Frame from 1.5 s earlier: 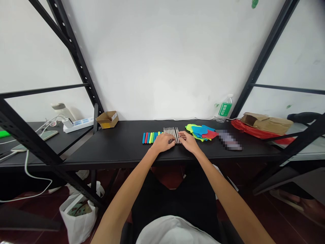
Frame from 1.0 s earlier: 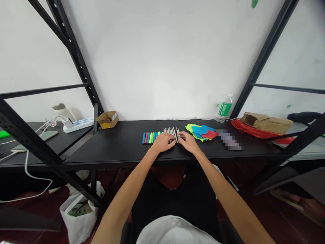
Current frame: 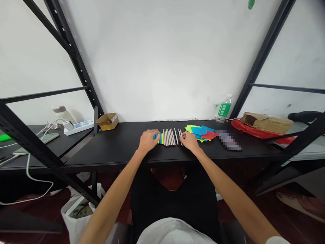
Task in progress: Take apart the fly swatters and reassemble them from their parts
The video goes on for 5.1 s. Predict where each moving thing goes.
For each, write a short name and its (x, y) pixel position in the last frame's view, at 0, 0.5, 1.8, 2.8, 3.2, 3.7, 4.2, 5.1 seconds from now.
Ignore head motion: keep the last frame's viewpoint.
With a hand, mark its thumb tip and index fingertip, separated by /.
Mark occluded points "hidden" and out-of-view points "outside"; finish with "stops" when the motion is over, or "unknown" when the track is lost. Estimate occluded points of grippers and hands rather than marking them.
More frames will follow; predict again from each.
blue plastic swatter handle: (143, 140) (143, 140) (145, 137) (143, 135) (140, 132) (167, 141) (169, 145) (171, 147)
silver metal swatter rod: (181, 136) (183, 136) hidden (183, 130) (185, 130) (196, 138) (198, 138) (193, 140)
left hand: (158, 135)/(160, 134) (137, 139)/(135, 138) (143, 140)/(144, 140) (140, 138)/(141, 137) (138, 136)/(139, 135) (162, 145)/(164, 142) (166, 148)/(167, 145) (166, 149)/(167, 146)
right hand: (182, 137)/(182, 136) (184, 138)/(186, 138) (180, 135)/(182, 138) (184, 131)/(182, 135) (185, 130)/(185, 135) (194, 137)/(193, 138) (198, 136)/(195, 137) (193, 138)/(189, 139)

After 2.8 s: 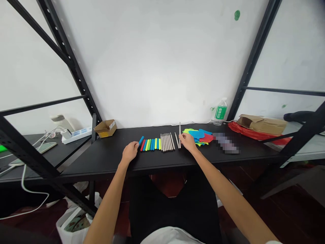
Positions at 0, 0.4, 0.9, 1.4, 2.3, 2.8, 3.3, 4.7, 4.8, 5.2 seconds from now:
blue plastic swatter handle: (141, 141) (137, 138) (163, 147) (165, 151) stops
silver metal swatter rod: (180, 135) (182, 135) (192, 142) (194, 142) (189, 145) stops
left hand: (137, 144)/(139, 144) (135, 143)/(136, 141) (159, 151)/(160, 148) (162, 154)/(164, 151) (163, 155)/(164, 152) (164, 155)/(164, 152) (163, 153)/(165, 152) (157, 152)/(161, 150) (157, 152)/(161, 150) (158, 149)/(161, 151)
right hand: (180, 135)/(180, 140) (181, 135)/(182, 140) (190, 142)/(189, 143) (194, 140)/(191, 142) (189, 142)/(186, 144) stops

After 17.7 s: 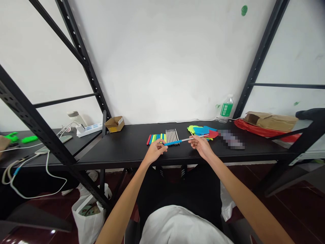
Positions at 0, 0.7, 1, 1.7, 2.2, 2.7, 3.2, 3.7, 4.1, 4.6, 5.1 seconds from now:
left hand: (168, 146)/(166, 145) (167, 144)/(166, 149) (167, 144)/(166, 148) (167, 145)/(164, 144) (164, 140)/(162, 152) (168, 145)/(165, 147) (164, 140)/(163, 151) (163, 141)/(161, 143) (164, 143)/(163, 142) stops

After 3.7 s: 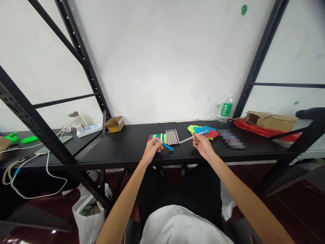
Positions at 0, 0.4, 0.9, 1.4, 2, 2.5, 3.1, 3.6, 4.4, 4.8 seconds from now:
right hand: (195, 134)/(194, 135) (192, 135)/(191, 137) (194, 135)/(192, 136) (194, 135)/(192, 136) (195, 135)/(192, 136) (194, 135)/(193, 135) (193, 136)/(191, 136) (192, 136)/(192, 140) (191, 137)/(192, 142) (190, 137)/(192, 142)

